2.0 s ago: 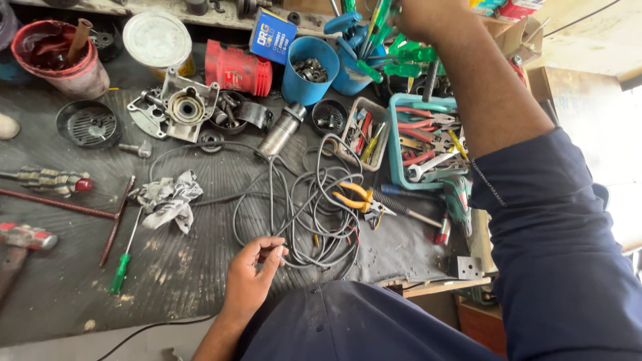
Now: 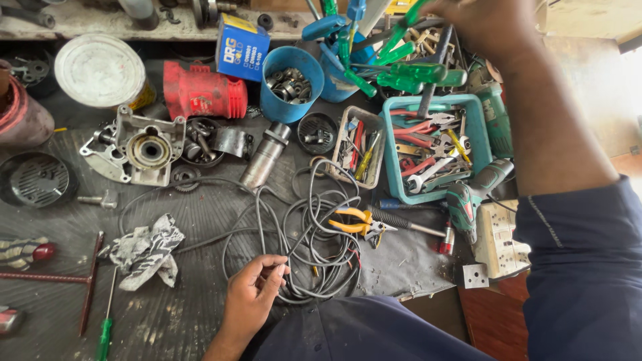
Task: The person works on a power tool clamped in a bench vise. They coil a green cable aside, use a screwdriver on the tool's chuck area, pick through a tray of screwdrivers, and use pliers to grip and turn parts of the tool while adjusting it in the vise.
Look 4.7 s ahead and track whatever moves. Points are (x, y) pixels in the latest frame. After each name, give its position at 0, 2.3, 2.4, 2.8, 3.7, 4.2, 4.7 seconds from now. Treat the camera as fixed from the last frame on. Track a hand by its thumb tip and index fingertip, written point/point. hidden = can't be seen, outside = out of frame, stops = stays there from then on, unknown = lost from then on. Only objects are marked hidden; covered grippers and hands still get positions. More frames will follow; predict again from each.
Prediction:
long green-handled screwdriver: hidden hidden hidden (354, 281) (341, 319) (490, 305) (474, 317)
left hand: (282, 270)/(283, 259) (274, 270)/(277, 259) (274, 268)/(276, 257) (322, 305)/(323, 272) (323, 323)/(323, 316) (383, 307)/(393, 301) (366, 282)/(367, 274)

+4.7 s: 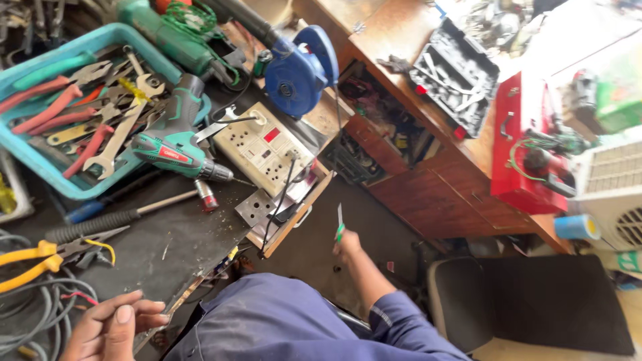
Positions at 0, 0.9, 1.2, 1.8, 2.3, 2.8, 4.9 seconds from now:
left hand: (124, 308)/(134, 295) outside outside outside outside outside outside
right hand: (337, 219)/(333, 230) (305, 283)/(316, 289) (230, 330)/(238, 325) outside outside outside unknown

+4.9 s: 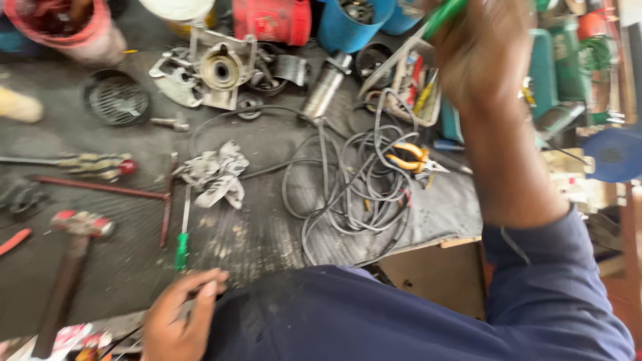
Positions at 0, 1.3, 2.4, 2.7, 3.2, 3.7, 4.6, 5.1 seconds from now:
red-handled circlip pliers: (12, 243) (12, 243) outside outside outside outside outside outside
left hand: (211, 285)/(213, 270) outside outside outside outside outside outside outside

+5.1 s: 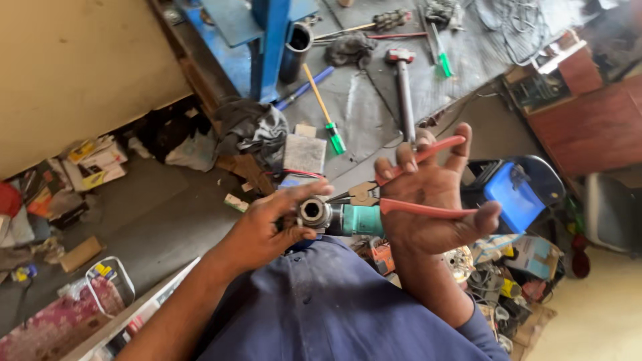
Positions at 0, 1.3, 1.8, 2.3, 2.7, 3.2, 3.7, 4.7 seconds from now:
green-handled screwdriver with bent hook tip: hidden hidden (230, 215) (238, 217) (250, 230) (277, 228) (287, 226) (268, 214)
red-handled circlip pliers: (393, 191) (406, 198) (389, 155) (330, 112) stops
left hand: (316, 234)/(319, 182) (302, 225)/(302, 194) (237, 176)/(237, 164) (253, 224)/(255, 210) (257, 242)/(246, 208) (267, 234)/(272, 227) (280, 231)/(278, 220) (245, 217)/(246, 212)
right hand: (502, 210)/(458, 139) (524, 208)/(451, 158) (421, 155)/(445, 121) (327, 145)/(318, 103) (357, 171)/(358, 149) (301, 233)/(313, 200) (298, 234)/(309, 200) (298, 231)/(306, 196)

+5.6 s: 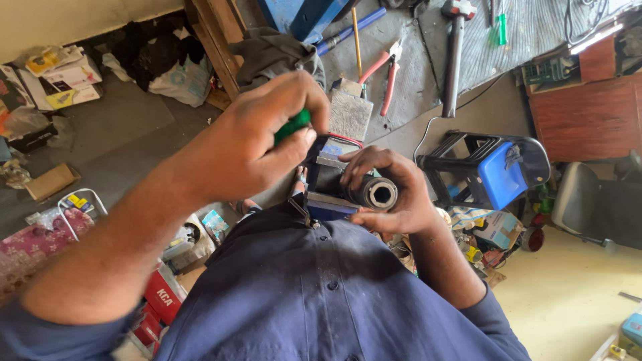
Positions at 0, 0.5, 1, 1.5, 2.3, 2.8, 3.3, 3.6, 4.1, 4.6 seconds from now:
green-handled screwdriver with bent hook tip: (296, 128) (258, 171) (245, 150) (322, 155) (272, 149) (284, 146) (293, 149) (300, 171) (342, 197) (460, 236)
left hand: (307, 140)/(313, 122) (288, 174)/(299, 173) (211, 139)/(288, 191) (377, 147)/(367, 204) (238, 104)/(285, 165) (265, 95)/(300, 167) (229, 86)/(265, 137) (347, 179)/(337, 165) (363, 208)/(369, 174) (465, 331)/(483, 307)
right hand: (353, 216)/(359, 183) (340, 209)/(359, 207) (359, 210)/(369, 205) (371, 205)/(377, 194) (347, 200)/(357, 188) (349, 200)/(352, 184) (342, 200)/(357, 197) (338, 201)/(350, 191) (323, 191)/(340, 173) (404, 218)/(414, 192)

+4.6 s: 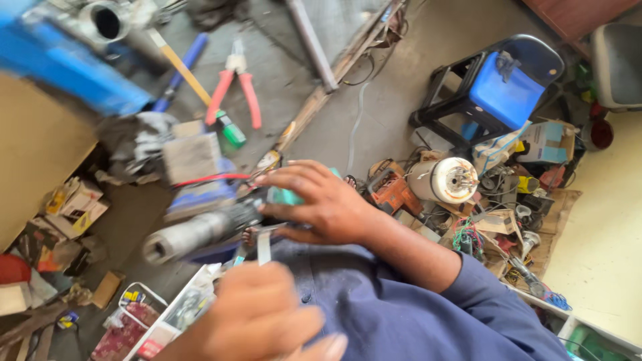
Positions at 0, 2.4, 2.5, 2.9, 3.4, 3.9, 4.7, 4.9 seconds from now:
green-handled screwdriver with bent hook tip: (264, 251) hidden hidden outside stops
left hand: (312, 353)/(314, 322) outside outside outside outside outside outside outside
right hand: (281, 231)/(263, 204) outside outside outside outside outside outside outside

